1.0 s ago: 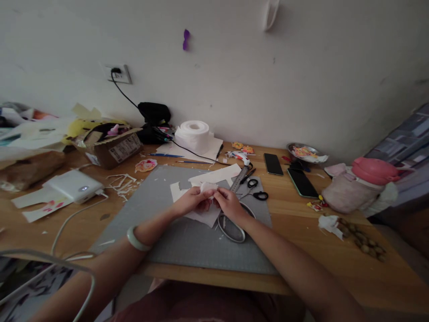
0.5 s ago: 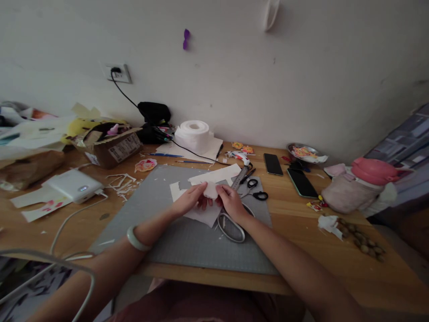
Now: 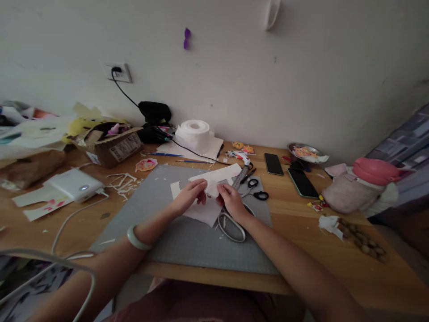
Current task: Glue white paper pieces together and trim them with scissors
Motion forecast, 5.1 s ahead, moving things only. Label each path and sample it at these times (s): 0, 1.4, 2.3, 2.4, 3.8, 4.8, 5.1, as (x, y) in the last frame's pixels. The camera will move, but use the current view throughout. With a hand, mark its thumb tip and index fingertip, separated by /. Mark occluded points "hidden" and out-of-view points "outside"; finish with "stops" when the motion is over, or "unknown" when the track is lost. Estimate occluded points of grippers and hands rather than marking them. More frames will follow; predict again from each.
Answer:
small white paper piece: (212, 189) (213, 198) (209, 197) (209, 196) hidden (206, 187) (207, 188)
white hot glue gun: (239, 156) (239, 156) (239, 156) (239, 156) (252, 140) (242, 164) (240, 166)
left hand: (209, 183)/(207, 192) (212, 191)/(208, 202) (217, 209)/(200, 218) (218, 208)/(202, 217) unknown
right hand: (216, 183)/(216, 195) (213, 191)/(217, 202) (209, 197)/(219, 207) (210, 197)/(219, 206) (254, 149)/(257, 145) (244, 180)/(243, 175) unknown

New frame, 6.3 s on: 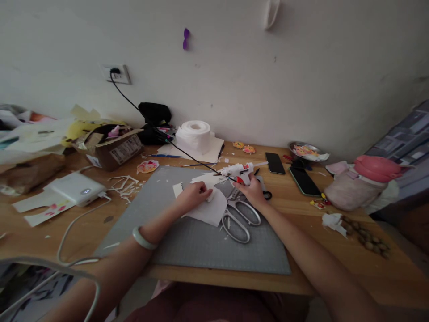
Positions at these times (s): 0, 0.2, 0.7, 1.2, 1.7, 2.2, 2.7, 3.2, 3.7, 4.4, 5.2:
small white paper piece: (210, 194) (210, 192) (210, 192) (212, 190) (207, 182) stops
left hand: (211, 191)/(205, 196) (215, 192)/(205, 196) (210, 192)/(206, 196) (207, 194)/(208, 194) (202, 184)/(202, 185) (204, 183)/(203, 184) (204, 182)/(203, 183) (204, 181)/(203, 184) (205, 181)/(203, 184) (204, 180)/(203, 183) (202, 183)/(203, 184)

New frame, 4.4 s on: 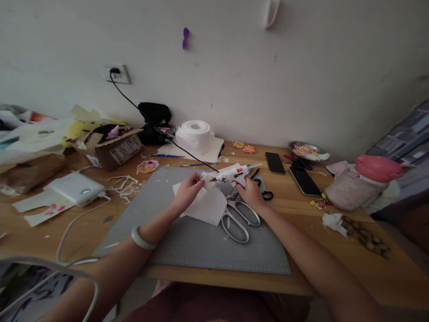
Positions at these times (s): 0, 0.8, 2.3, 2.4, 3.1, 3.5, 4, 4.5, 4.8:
small white paper piece: (208, 182) (208, 182) (208, 188) (208, 188) (208, 191) (209, 192) (208, 193) (209, 189) (207, 185)
left hand: (204, 180)/(203, 183) (202, 183)/(203, 184) (193, 183)/(197, 175) (189, 183)/(195, 175) (204, 185)/(202, 189) (204, 189)/(203, 193) (204, 189)/(203, 192) (205, 187)/(203, 187) (203, 183)/(201, 184)

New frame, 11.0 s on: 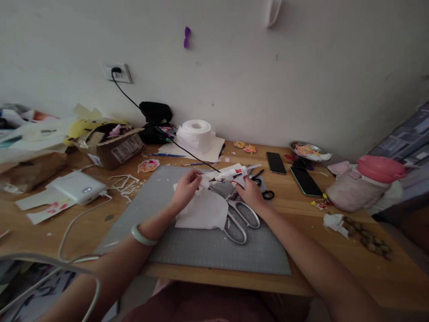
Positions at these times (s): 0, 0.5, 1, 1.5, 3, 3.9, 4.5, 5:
small white paper piece: (204, 182) (203, 179) (201, 179) (204, 182) (205, 181) (206, 180) (205, 178) (197, 172)
white hot glue gun: (234, 173) (234, 173) (235, 171) (238, 170) (230, 189) (230, 190) (230, 189) (234, 185)
left hand: (202, 177)/(203, 176) (199, 174)/(200, 173) (197, 175)/(197, 172) (201, 178)/(201, 176) (203, 179)/(202, 181) (203, 178)/(200, 180) (202, 177)/(200, 179) (196, 171)/(193, 174)

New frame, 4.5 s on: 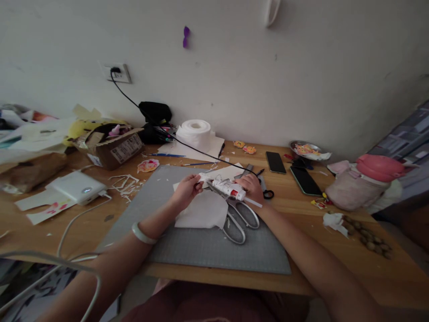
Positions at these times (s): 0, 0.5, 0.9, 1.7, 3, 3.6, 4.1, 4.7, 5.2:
small white paper piece: (204, 178) (197, 172) (199, 173) (205, 176) (209, 182) (211, 185) (211, 183) (207, 179) (205, 176)
white hot glue gun: (230, 189) (233, 185) (245, 176) (236, 180) (236, 179) (236, 179) (238, 176) (241, 176) (237, 180)
left hand: (202, 177)/(199, 178) (196, 170)/(192, 174) (195, 172)/(195, 173) (203, 175)/(200, 176) (206, 178)/(205, 180) (208, 180)/(208, 182) (207, 180)/(208, 182) (203, 174)/(201, 179) (202, 175)/(201, 176)
right hand: (233, 187)/(231, 184) (238, 184)/(234, 183) (239, 178)/(241, 174) (235, 184)/(236, 178) (237, 185)/(234, 177) (238, 184)/(235, 177) (240, 183)/(237, 177) (237, 181)/(238, 178) (236, 185)/(236, 177)

